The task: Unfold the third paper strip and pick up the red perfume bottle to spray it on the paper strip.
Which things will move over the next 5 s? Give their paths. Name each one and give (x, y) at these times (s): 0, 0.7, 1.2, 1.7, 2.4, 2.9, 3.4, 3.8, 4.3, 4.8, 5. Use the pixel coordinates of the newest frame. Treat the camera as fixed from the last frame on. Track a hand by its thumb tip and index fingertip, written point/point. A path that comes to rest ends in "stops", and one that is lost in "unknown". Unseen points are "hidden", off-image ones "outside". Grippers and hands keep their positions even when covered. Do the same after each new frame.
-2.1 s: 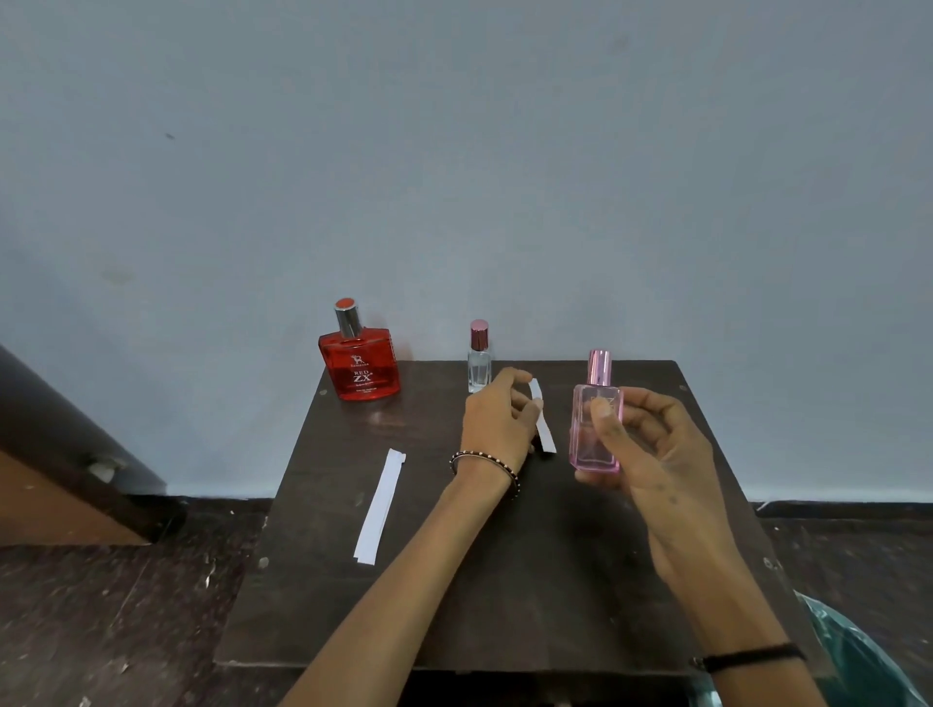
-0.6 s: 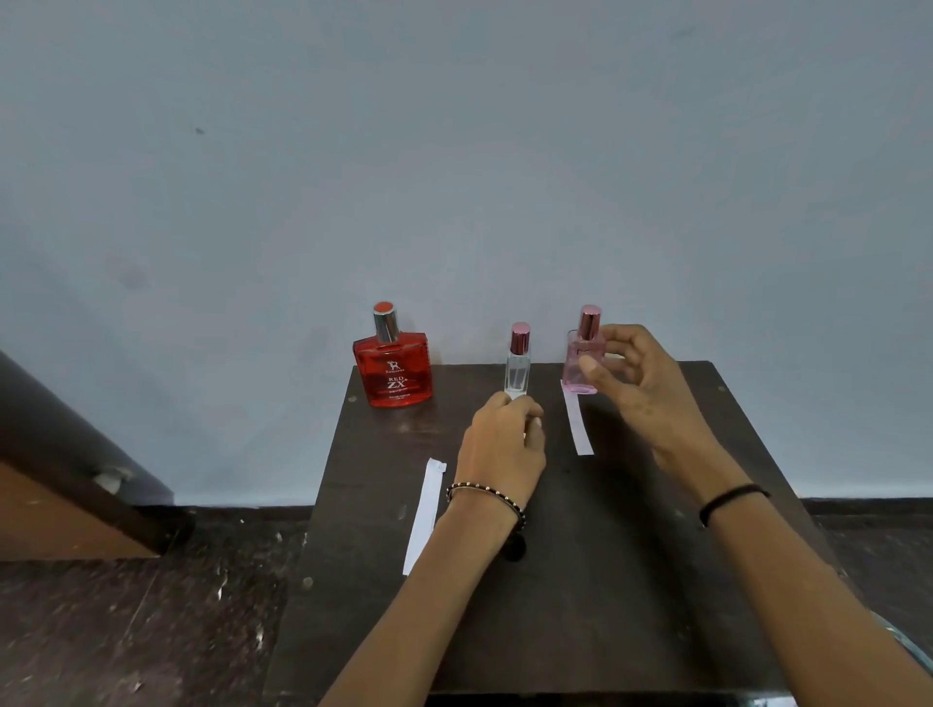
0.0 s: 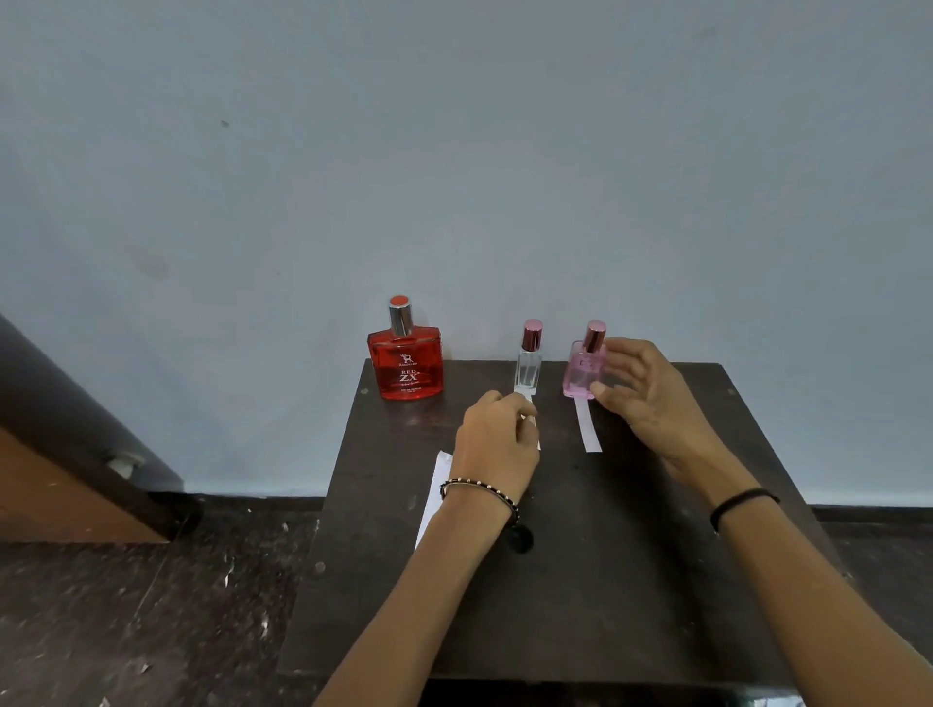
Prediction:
short white paper strip: (434, 493) (434, 493) (437, 515) (457, 458) (467, 470) (476, 454) (489, 452) (492, 457) (486, 465) (485, 465) (538, 446)
long white paper strip: (433, 497) (433, 497) (433, 497) (433, 497) (466, 516) (455, 519) (430, 511) (430, 510) (440, 496) (450, 482) (454, 477)
left hand: (523, 414)/(532, 407) (406, 477)/(454, 437) (395, 477)/(443, 425) (429, 468)/(449, 429) (436, 472)/(447, 427) (450, 466)/(445, 419) (453, 468)/(441, 416) (452, 469)/(442, 417) (457, 466)/(442, 416) (451, 465)/(449, 420) (449, 465)/(455, 423)
right hand: (588, 392)/(604, 346) (460, 528)/(464, 458) (425, 546)/(426, 481) (454, 475)/(455, 460) (455, 481)/(450, 471) (464, 463)/(462, 459) (483, 449)/(481, 449) (486, 455)/(485, 451) (474, 472)/(471, 466) (482, 469)/(484, 462) (517, 449)/(528, 439)

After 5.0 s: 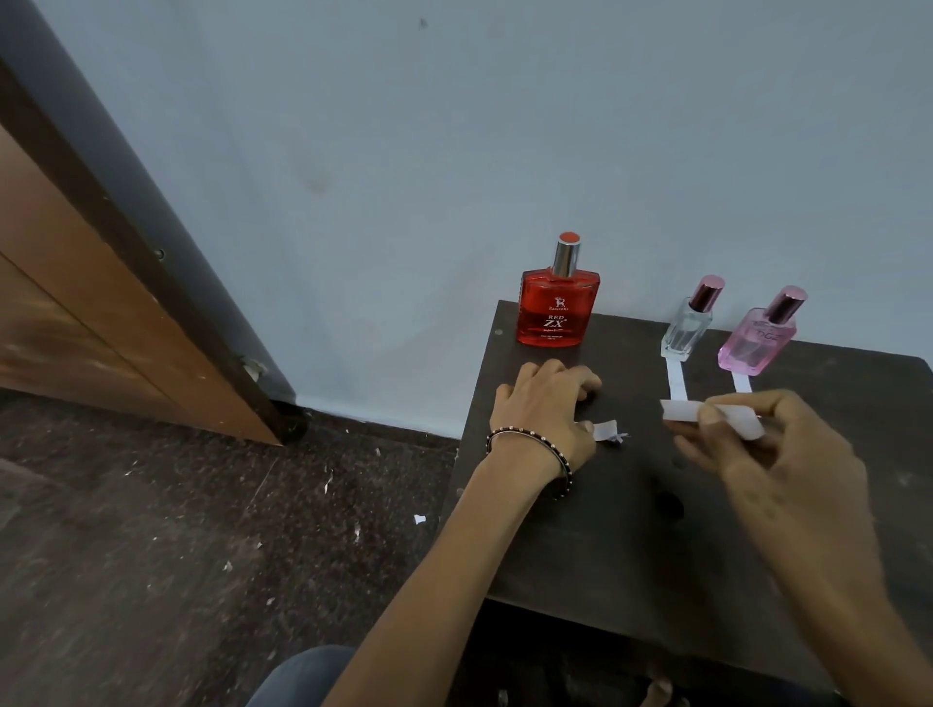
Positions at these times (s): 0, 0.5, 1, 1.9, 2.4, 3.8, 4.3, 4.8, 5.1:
red perfume bottle: (555, 309) (555, 309) (555, 309) (555, 309) (556, 310) (742, 468) (748, 452) (804, 489) (816, 494)
silver perfume cap: (566, 254) (566, 254) (566, 254) (566, 254) (562, 256) (730, 366) (734, 375) (749, 378) (710, 355)
short white paper strip: (711, 414) (673, 406) (654, 401) (579, 396) (543, 395) hidden hidden hidden (703, 401)
long white paper strip: (599, 431) (553, 462) (553, 438) stops
left hand: (590, 418)/(600, 377) (578, 407)/(562, 389) (583, 401)/(600, 402) (556, 370)/(567, 376) (516, 349)/(521, 339) (742, 354)/(741, 389) (747, 355)/(749, 384) (752, 341)/(749, 385) (716, 321)/(721, 350)
right hand: (695, 413)/(709, 404) (667, 405)/(667, 399) (644, 404)/(648, 397) (606, 414)/(600, 370) (524, 320)/(560, 289) (714, 459)/(715, 405) (708, 467)/(742, 400) (783, 487)/(733, 454) (800, 500)/(735, 443)

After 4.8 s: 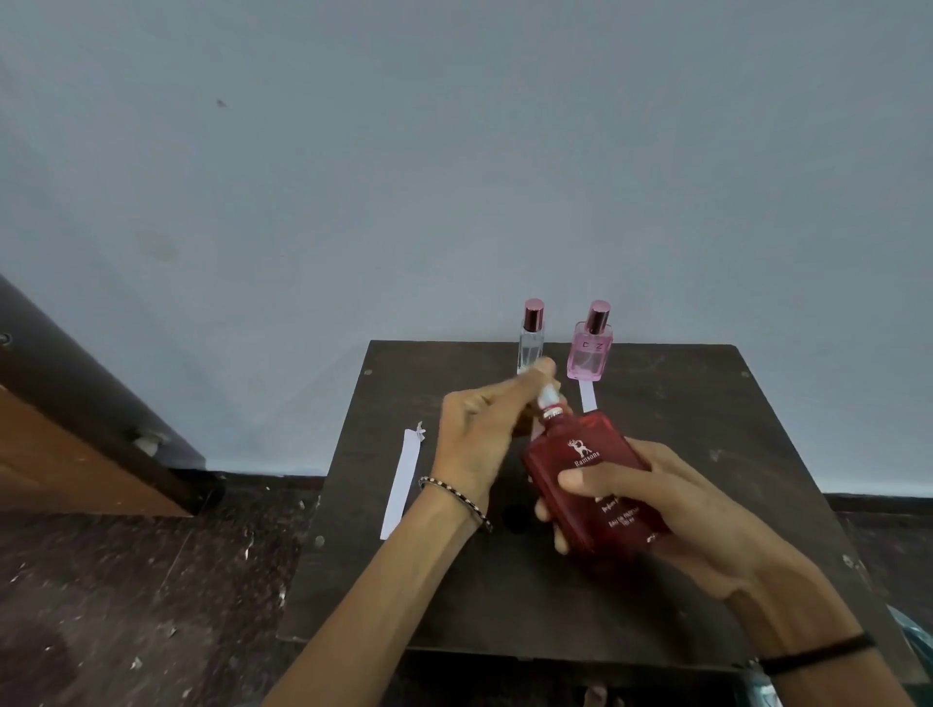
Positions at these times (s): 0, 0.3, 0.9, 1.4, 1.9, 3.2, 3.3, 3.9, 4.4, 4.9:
red perfume bottle: (595, 485) (598, 488) (627, 472) (555, 467) (547, 469) (580, 460) (592, 456) (635, 440) (556, 474) (548, 458)
silver perfume cap: (544, 392) (512, 376) (516, 382) (512, 389) (506, 394) (504, 391) (505, 389) (495, 381) (493, 380) (513, 382)
left hand: (544, 359)/(557, 397) (516, 344)/(530, 369) (522, 357)/(530, 372) (525, 364)/(532, 381) (520, 369)/(523, 390) (513, 362)/(517, 378) (513, 360)/(516, 375) (497, 353)/(510, 373) (491, 345)/(502, 372) (518, 355)/(534, 387)
right hand: (564, 488)/(541, 463) (570, 499)/(540, 452) (605, 449)/(552, 424) (506, 507)/(542, 396) (496, 510)/(536, 407) (524, 499)/(597, 373) (528, 498)/(609, 385) (648, 391)/(600, 386) (551, 454)/(537, 434) (554, 445)/(566, 412)

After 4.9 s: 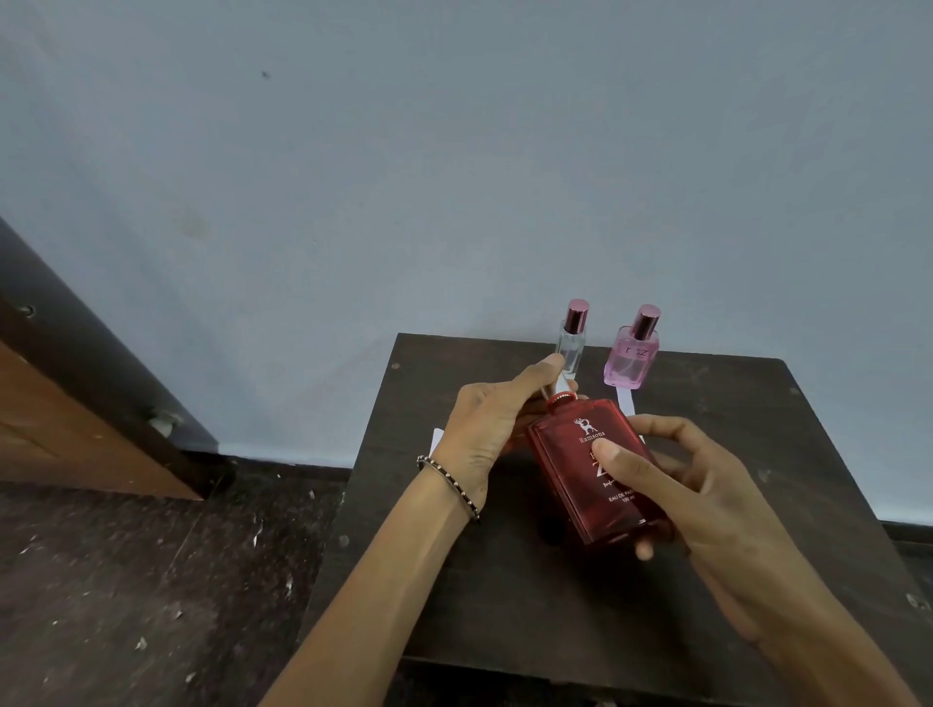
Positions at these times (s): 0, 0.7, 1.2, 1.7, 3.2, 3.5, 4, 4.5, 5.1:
red perfume bottle: (596, 471) (599, 463) (679, 454) (804, 437) (846, 417) (842, 417) (834, 410) (776, 362) (711, 345)
silver perfume cap: (557, 386) (556, 379) (656, 353) (837, 337) (889, 324) (886, 324) (881, 317) (814, 281) (737, 281)
short white paper strip: hidden hidden (574, 424) (699, 459) (723, 415) (713, 422) (709, 416) stops
left hand: (563, 359)/(576, 393) (566, 361)/(570, 410) (560, 371)/(573, 382) (689, 424)/(701, 406) (691, 396)/(684, 385) (693, 412)/(692, 387) (695, 395)/(691, 386) stops
right hand: (607, 458)/(612, 422) (616, 443)/(634, 411) (704, 446)/(701, 402) (842, 430)/(819, 406) (879, 412)/(879, 397) (880, 413)/(874, 395) (857, 404)/(853, 387) (784, 358)/(789, 337) (714, 347)/(719, 322)

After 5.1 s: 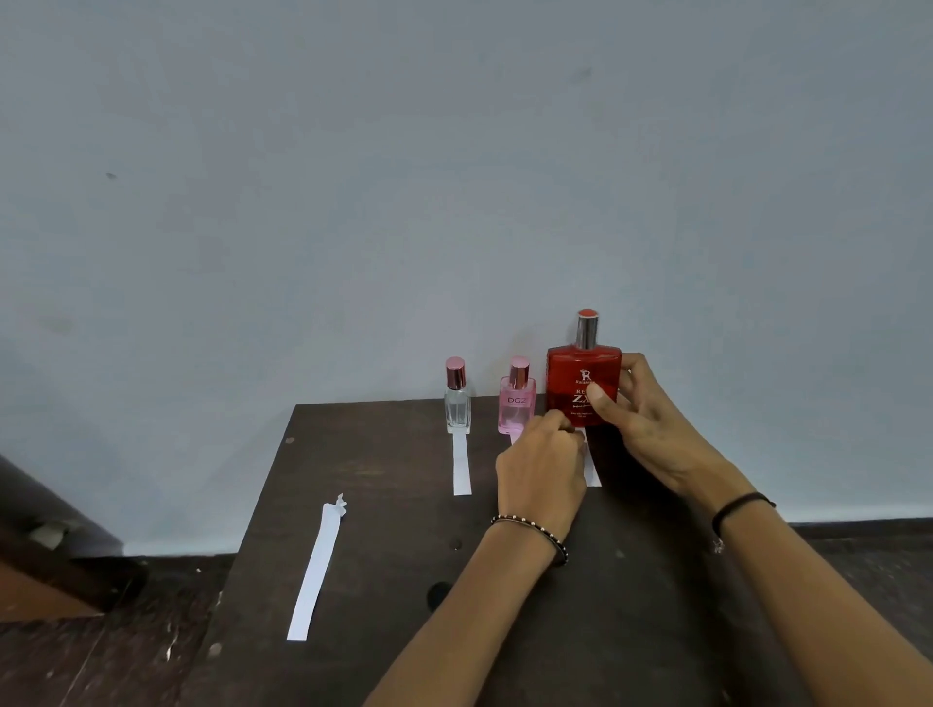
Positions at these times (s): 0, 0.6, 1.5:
silver perfume cap: (586, 328) (601, 340) (601, 340)
left hand: (582, 437)/(581, 424) (556, 443)/(572, 431) (411, 605)/(426, 591)
right hand: (585, 387)/(592, 362) (628, 431)/(632, 385) (444, 636)/(424, 633)

